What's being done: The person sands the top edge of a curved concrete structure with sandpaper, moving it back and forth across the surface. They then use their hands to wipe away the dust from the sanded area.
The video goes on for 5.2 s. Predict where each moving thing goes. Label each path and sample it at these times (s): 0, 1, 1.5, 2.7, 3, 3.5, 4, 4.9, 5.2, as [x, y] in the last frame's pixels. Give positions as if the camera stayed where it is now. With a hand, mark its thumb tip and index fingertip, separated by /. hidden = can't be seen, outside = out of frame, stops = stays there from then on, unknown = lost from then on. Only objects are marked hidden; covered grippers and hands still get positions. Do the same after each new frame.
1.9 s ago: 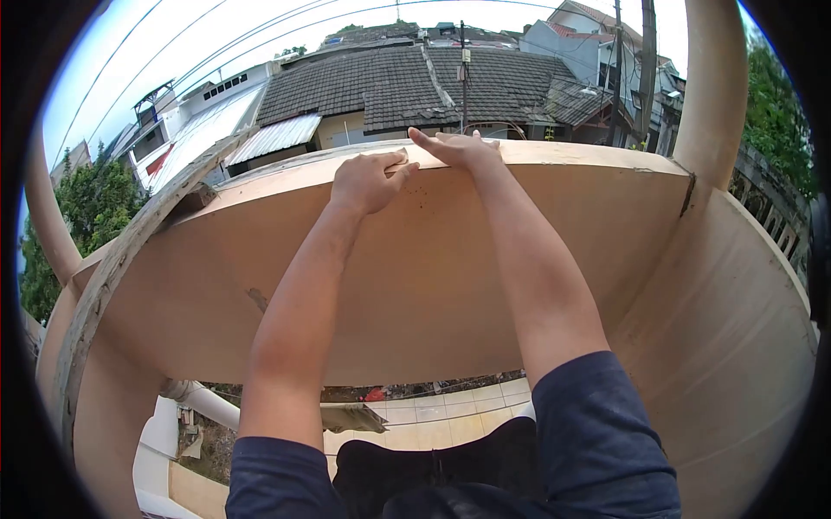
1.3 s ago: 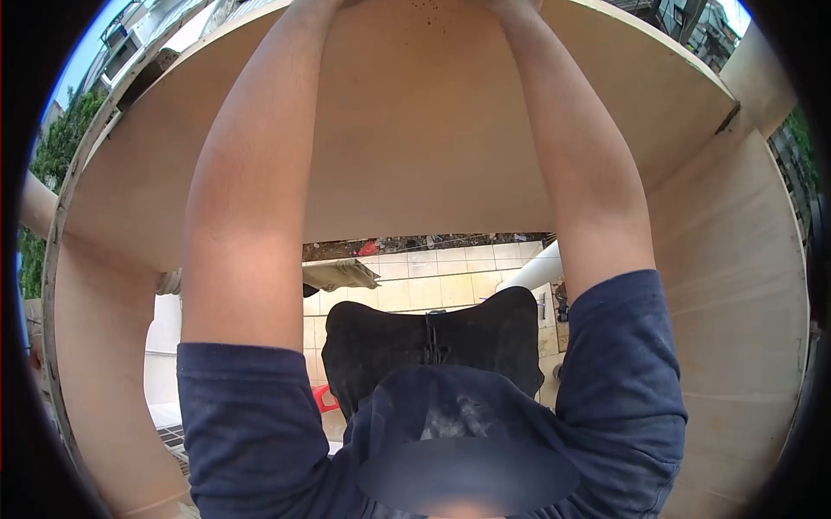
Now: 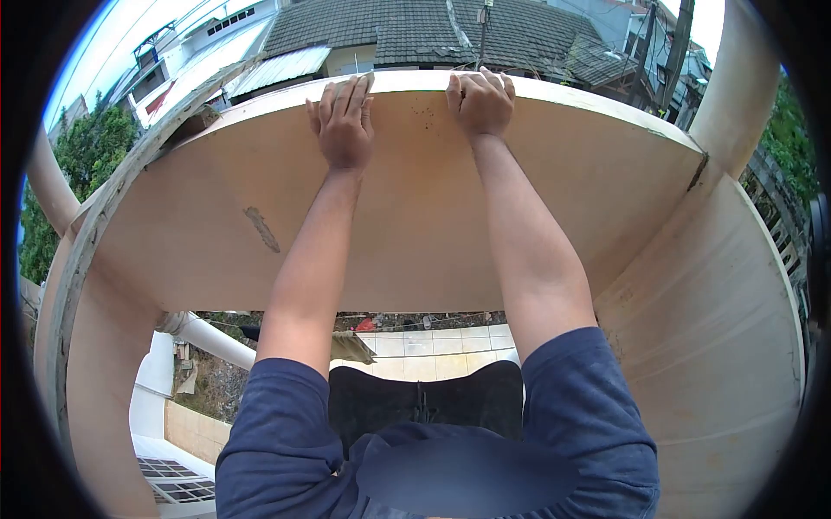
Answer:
folded piece of sandpaper: [345, 93] [346, 95] [350, 121] [345, 102] [364, 120] [371, 141] [379, 128] [383, 92] hidden
left hand: [369, 99]/[366, 77] [369, 115]/[369, 85] [347, 132]/[356, 106] [346, 117]/[348, 90] [364, 135]/[375, 108] [363, 156]/[376, 127] [375, 143]/[383, 115] [405, 102]/[392, 87] [433, 82]/[402, 77]

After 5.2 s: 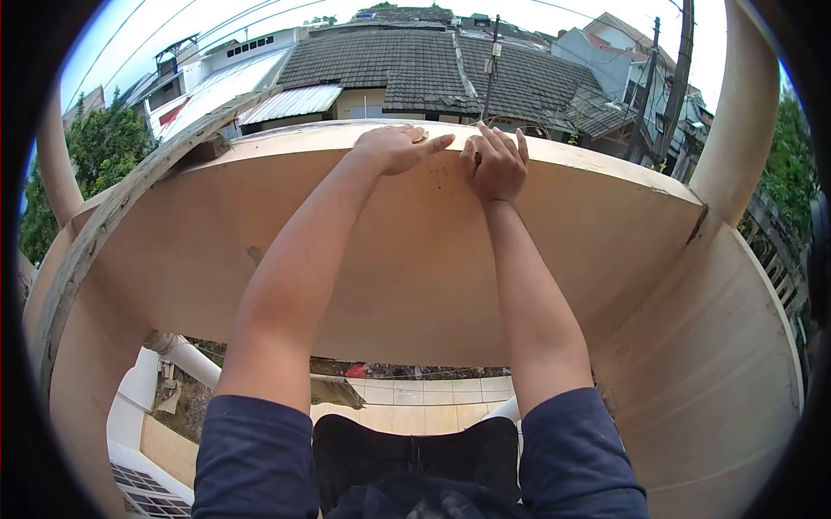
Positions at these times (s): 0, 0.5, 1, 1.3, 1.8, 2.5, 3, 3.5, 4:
folded piece of sandpaper: hidden hidden hidden hidden [428, 143] [409, 143] hidden hidden hidden
left hand: [450, 141]/[417, 132] [447, 119]/[419, 138] [441, 137]/[429, 139] [442, 131]/[420, 143] [441, 143]/[427, 134] [398, 112]/[404, 88] [390, 97]/[388, 96] [390, 97]/[389, 103] [391, 98]/[390, 89]
right hand: [468, 142]/[474, 143] [468, 143]/[475, 143] [469, 142]/[474, 143] [468, 143]/[474, 142] [468, 141]/[473, 139] [386, 81]/[405, 80] [414, 119]/[458, 119] [419, 127]/[458, 126] [411, 139]/[457, 133]

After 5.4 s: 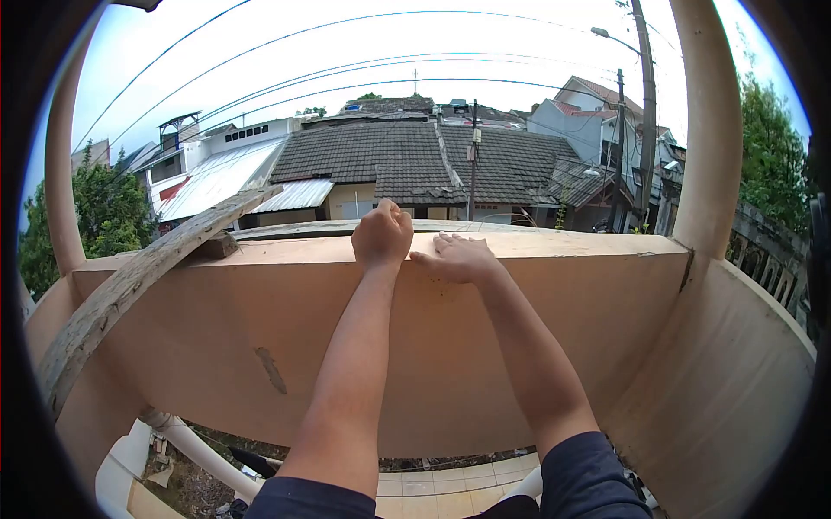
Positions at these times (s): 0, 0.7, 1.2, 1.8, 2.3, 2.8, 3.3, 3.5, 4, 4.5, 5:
left hand: [399, 212]/[394, 214] [413, 211]/[391, 184] [407, 207]/[391, 194] [405, 204]/[389, 192] [422, 221]/[395, 215] [413, 222]/[394, 229] [414, 223]/[396, 232] [413, 221]/[397, 231] [413, 224]/[393, 226] [410, 230]/[387, 223] [403, 232]/[389, 216]
right hand: [413, 257]/[439, 238] [438, 242]/[462, 240] [417, 261]/[435, 244] [438, 237]/[466, 241] [441, 249]/[446, 237] [436, 243]/[443, 244] [435, 243]/[442, 227] [432, 245]/[437, 235] stops

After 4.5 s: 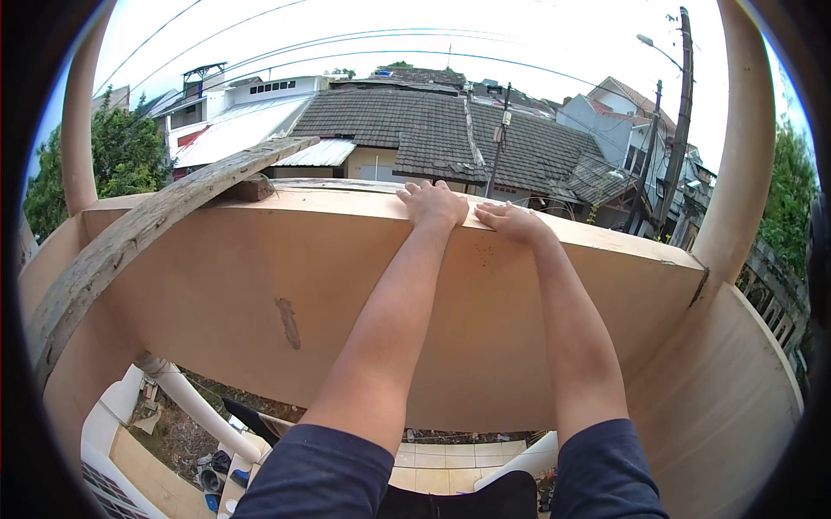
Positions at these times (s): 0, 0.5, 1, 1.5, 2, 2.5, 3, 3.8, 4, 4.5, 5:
folded piece of sandpaper: hidden hidden hidden hidden hidden hidden hidden [444, 219] [435, 222] [421, 212] [429, 209]
left hand: [459, 197]/[434, 187] [452, 199]/[437, 181] [453, 198]/[436, 180] [452, 195]/[428, 191] [451, 173]/[441, 180] [463, 177]/[438, 184] [426, 186]/[417, 189] [437, 203]/[422, 167] [434, 209]/[428, 172] [405, 203]/[407, 176] [428, 226]/[408, 178]
right hand: [477, 216]/[478, 210] [476, 213]/[480, 211] [478, 212]/[484, 208] [465, 210]/[478, 209] [461, 224]/[457, 221] [467, 217]/[462, 212] [453, 212]/[453, 221] [443, 231]/[439, 230] [432, 227]/[430, 219] [421, 208]/[420, 206] [434, 219]/[432, 223]

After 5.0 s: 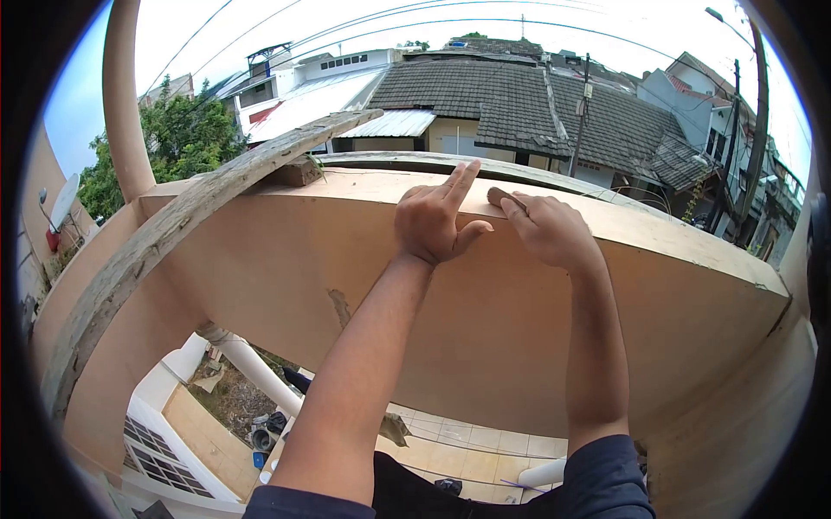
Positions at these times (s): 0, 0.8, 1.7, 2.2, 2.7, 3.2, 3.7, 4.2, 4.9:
folded piece of sandpaper: [504, 200] [504, 199] [507, 199] [505, 198] [505, 203] [497, 197] [470, 203] [516, 213] hidden
left hand: [499, 226]/[476, 160] [505, 223]/[471, 177] [504, 223]/[467, 185] [499, 220]/[468, 169] [479, 205]/[467, 158] [493, 233]/[465, 152] [486, 242]/[463, 153] [496, 240]/[469, 157] [487, 218]/[466, 164]
right hand: [509, 215]/[507, 217] [509, 207]/[511, 190] [511, 210]/[510, 194] [506, 208]/[508, 190] [505, 211]/[502, 193] [497, 203]/[506, 193] [462, 219]/[467, 200] [497, 231]/[501, 202] [471, 229]/[466, 202]

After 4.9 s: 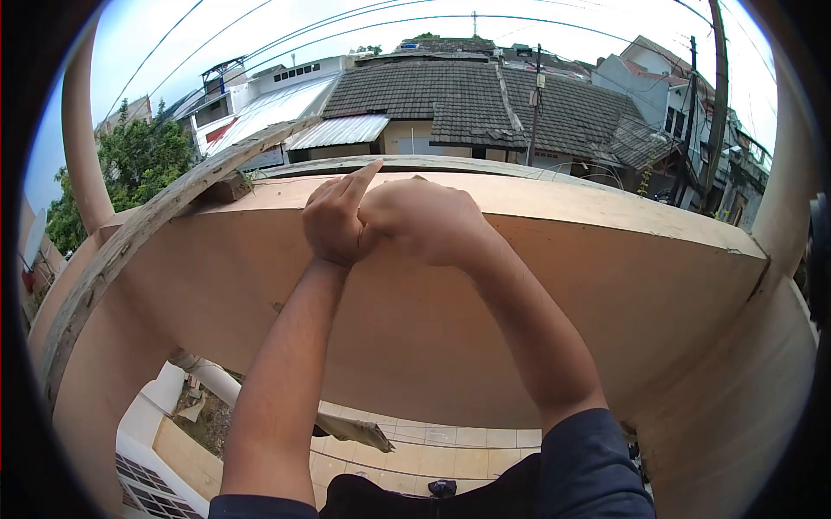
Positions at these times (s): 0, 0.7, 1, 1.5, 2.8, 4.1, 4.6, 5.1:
folded piece of sandpaper: hidden hidden [396, 197] [392, 200] [419, 195] [433, 180] [432, 180] [429, 190]
left hand: [396, 211]/[378, 157] [397, 208]/[373, 160] [400, 211]/[372, 165] [402, 214]/[372, 163] [400, 209]/[375, 168] [402, 209]/[374, 189] [389, 172]/[373, 186] [398, 167]/[395, 149]
right hand: [390, 226]/[386, 198] [399, 216]/[401, 191] [394, 208]/[391, 186] [388, 212]/[392, 191] [431, 195]/[442, 205] [436, 183]/[444, 181] [432, 183]/[435, 176] [440, 201]/[432, 189]

